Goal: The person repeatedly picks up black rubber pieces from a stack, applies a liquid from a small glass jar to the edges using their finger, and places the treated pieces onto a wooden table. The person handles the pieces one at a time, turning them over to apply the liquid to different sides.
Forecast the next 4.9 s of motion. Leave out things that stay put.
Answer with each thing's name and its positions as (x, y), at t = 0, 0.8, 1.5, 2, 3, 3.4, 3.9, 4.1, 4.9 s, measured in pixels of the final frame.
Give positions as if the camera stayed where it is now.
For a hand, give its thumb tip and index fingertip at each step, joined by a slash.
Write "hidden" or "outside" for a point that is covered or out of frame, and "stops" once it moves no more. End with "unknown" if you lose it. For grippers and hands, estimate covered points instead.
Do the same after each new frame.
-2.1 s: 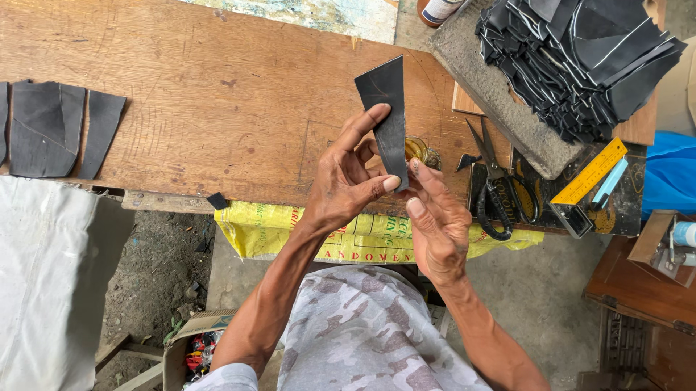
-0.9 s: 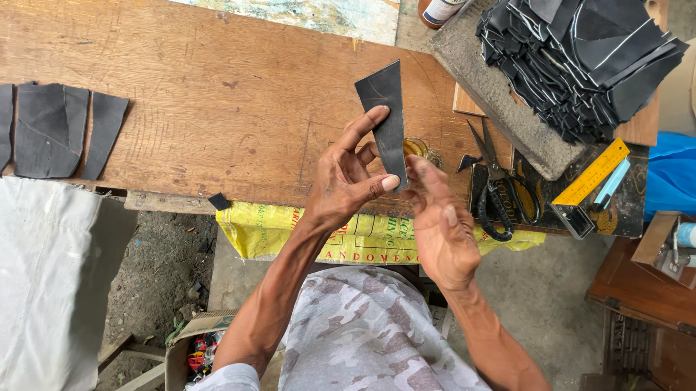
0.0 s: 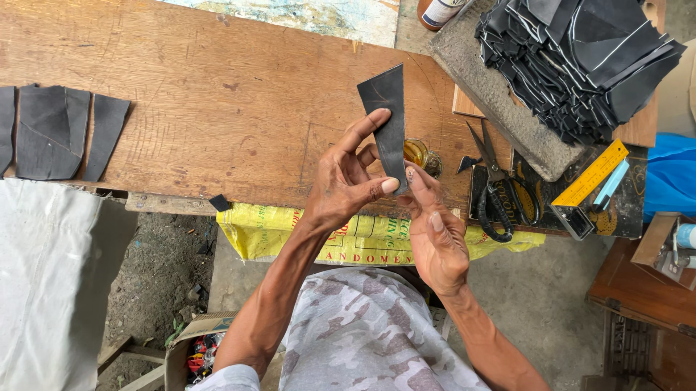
black tapered four-sided rubber piece: (386, 119) (383, 120) (389, 123) (391, 122) (396, 168) (261, 179) (76, 134) (73, 130) (173, 147)
left hand: (396, 185)/(383, 113) (392, 185)/(379, 115) (395, 189)/(385, 117) (396, 187)/(384, 116) (387, 157)/(377, 133) (247, 180)/(220, 177) (85, 156)/(75, 181) (83, 150)/(69, 169) (458, 72)/(471, 36)
right hand: (436, 219)/(411, 178) (439, 226)/(414, 187) (413, 213)/(411, 177) (423, 215)/(418, 179) (405, 219)/(437, 171) (358, 176)/(395, 122) (343, 191)/(368, 145) (342, 201)/(367, 157) (616, 86)/(677, 44)

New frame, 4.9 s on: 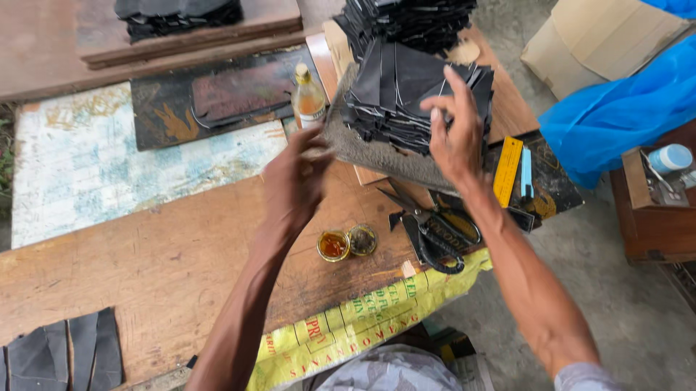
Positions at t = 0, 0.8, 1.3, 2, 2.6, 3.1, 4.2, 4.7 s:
black triangular rubber piece: (371, 76) (373, 67) (215, 208) (224, 281) (249, 295) (249, 295) (291, 286) (309, 277)
left hand: (320, 163)/(309, 140) (358, 57)/(374, 26) (191, 220)/(170, 200) (225, 312)/(226, 295) (248, 312)/(246, 295) (247, 307)/(240, 289) (293, 298)/(277, 267) (313, 288)/(302, 253)
right hand: (433, 116)/(445, 75) (408, 95)/(414, 46) (412, 78)/(408, 36) (358, 238)/(331, 231) (361, 250)/(350, 246) (364, 256)/(357, 252) (364, 244)/(355, 250) (363, 241)/(352, 238)

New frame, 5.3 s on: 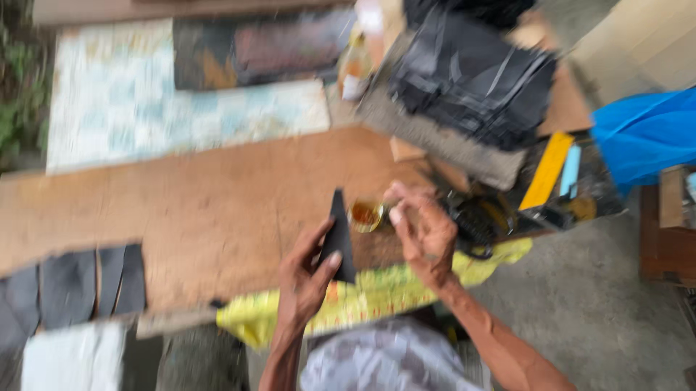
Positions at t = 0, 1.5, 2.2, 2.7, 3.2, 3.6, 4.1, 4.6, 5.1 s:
black triangular rubber piece: (338, 243) (354, 250) (343, 240) (319, 231) (319, 234) (333, 227) (337, 228) (336, 227) (326, 226)
left hand: (341, 257)/(334, 222) (353, 268)/(347, 216) (342, 258)/(332, 210) (320, 246)/(307, 208) (328, 255)/(313, 214) (342, 251)/(329, 207) (346, 252)/(332, 206) (349, 249)/(330, 205) (337, 245)/(319, 205)
right hand: (395, 211)/(397, 183) (370, 225)/(364, 190) (362, 247)/(351, 218) (371, 225)/(365, 215) (385, 216)/(369, 218) (360, 224)/(355, 196) (361, 224)/(355, 195) (363, 234)/(351, 204) (371, 232)/(365, 222)

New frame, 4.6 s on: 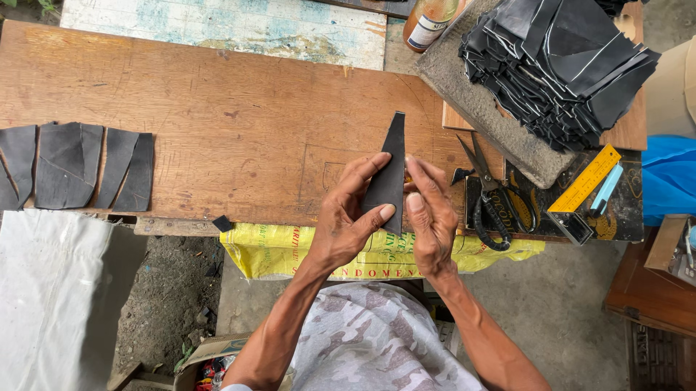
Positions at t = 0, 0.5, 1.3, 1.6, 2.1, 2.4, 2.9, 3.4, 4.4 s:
black triangular rubber piece: (388, 182) (374, 178) (386, 170) (387, 170) (392, 170) (394, 171) (387, 163) (374, 154) (374, 164)
left hand: (396, 210)/(386, 156) (382, 201)/(371, 153) (397, 204)/(381, 146) (399, 206)/(382, 147) (403, 205)/(388, 145) (403, 208)/(390, 148) (401, 196)/(379, 137) (387, 183)/(359, 131) (387, 192)/(367, 138)
right hand: (414, 198)/(409, 163) (414, 199)/(411, 185) (410, 204)/(412, 174) (409, 207)/(413, 178) (415, 205)/(417, 175) (419, 199)/(414, 168) (411, 212)/(407, 177) (403, 223)/(405, 201) (406, 211)/(401, 179)

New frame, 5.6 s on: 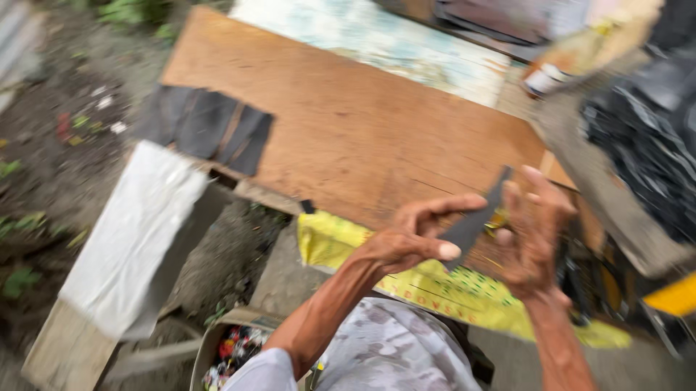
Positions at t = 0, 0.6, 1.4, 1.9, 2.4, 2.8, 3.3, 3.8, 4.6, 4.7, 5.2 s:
black triangular rubber piece: (470, 226) (325, 270) (155, 35) (151, 3) hidden hidden hidden hidden hidden hidden hidden
left hand: (450, 252)/(475, 203) (325, 277)/(370, 240) (148, 56)/(148, 33) (220, 20)/outside unknown
right hand: (498, 231)/(503, 186) (450, 225)/(457, 190) (348, 214)/(340, 173) (345, 205)/(341, 168) (498, 194)/(498, 175) (646, 111)/outside (645, 118)/outside (629, 117)/outside (651, 114)/outside (650, 115)/outside (639, 114)/outside

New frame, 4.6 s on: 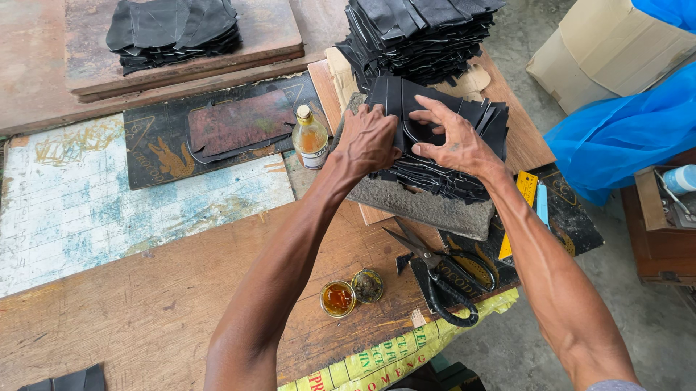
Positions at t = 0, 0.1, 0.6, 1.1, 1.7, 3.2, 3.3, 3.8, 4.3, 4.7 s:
narrow black rubber strip: (395, 104) (394, 104) (399, 96) (369, 55) (351, 69) (235, 346) (244, 350) (257, 368) outside outside
left hand: (396, 157)/(384, 131) (396, 150)/(383, 135) (385, 111)/(380, 116) (335, 73)/(336, 62) (325, 74)/(327, 75) (269, 353)/(255, 324) (275, 353)/(262, 324) (295, 356)/(285, 323) (309, 362)/(294, 300) (318, 363)/(297, 297)
right hand: (413, 152)/(418, 95) (413, 152)/(419, 96) (410, 152)/(421, 98) (409, 147)/(415, 92) (410, 144)/(396, 98) (369, 298)/(355, 299) (368, 299)/(355, 298) (368, 290)/(360, 292) (320, 302)/(314, 273) (329, 294)/(322, 273)

